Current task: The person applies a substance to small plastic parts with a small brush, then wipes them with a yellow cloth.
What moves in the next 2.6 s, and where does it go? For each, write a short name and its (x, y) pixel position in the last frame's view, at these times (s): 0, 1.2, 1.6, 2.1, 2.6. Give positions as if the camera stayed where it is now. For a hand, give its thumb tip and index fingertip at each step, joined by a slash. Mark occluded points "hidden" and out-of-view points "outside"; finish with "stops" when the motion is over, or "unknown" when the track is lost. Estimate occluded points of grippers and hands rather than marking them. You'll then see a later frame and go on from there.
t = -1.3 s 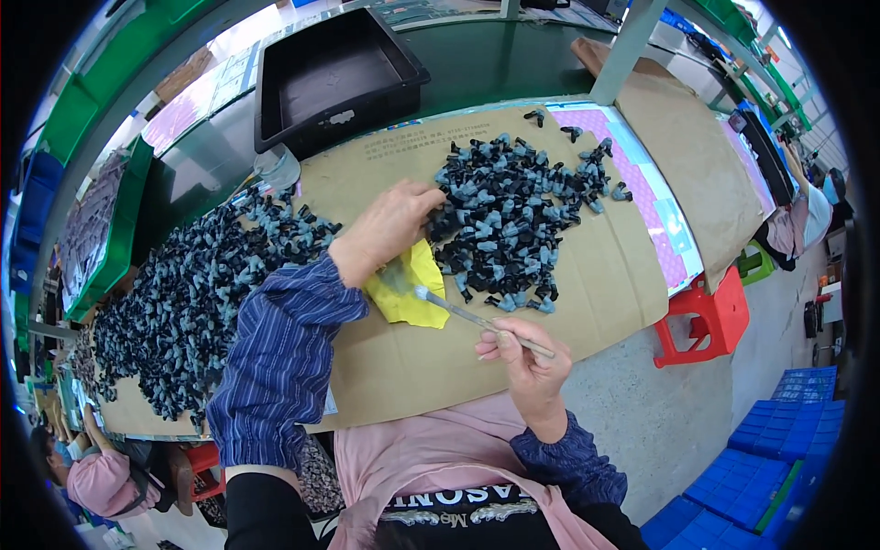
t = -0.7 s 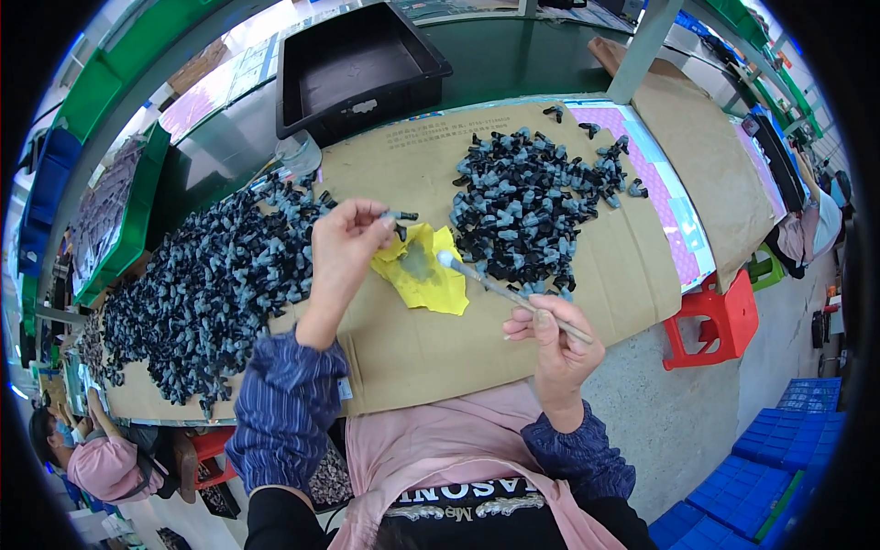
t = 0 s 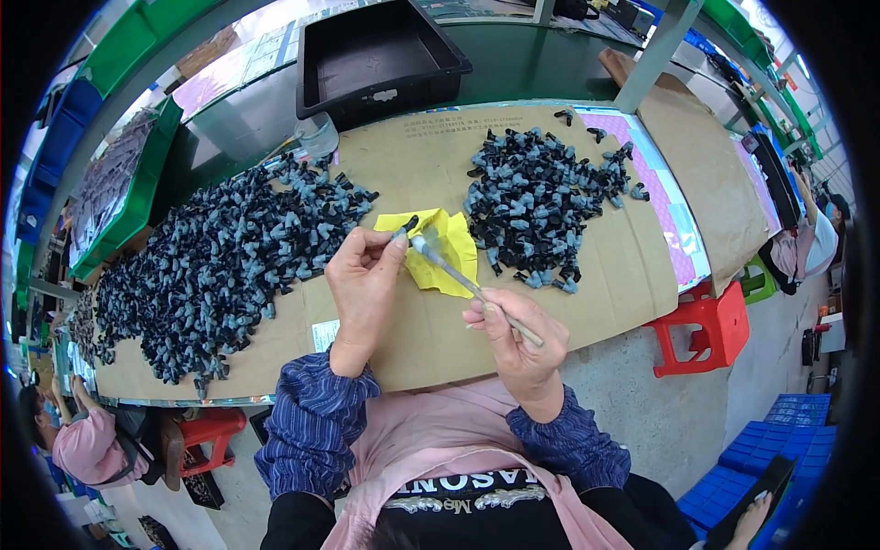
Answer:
small thin-handled brush: (478, 293) (485, 284) (490, 296) (489, 302) (509, 294)
small black and blue-grey plastic part: (406, 228) (409, 261) (393, 253) (302, 243) hidden
left hand: (401, 240)/(396, 241) (397, 282)/(407, 270) (386, 261)/(378, 267) (304, 241)/(298, 243) (467, 188)/(472, 180)
right hand: (485, 304)/(486, 290) (492, 291)/(487, 278) (496, 305)/(495, 290) (491, 313)/(492, 298) (519, 301)/(513, 290)

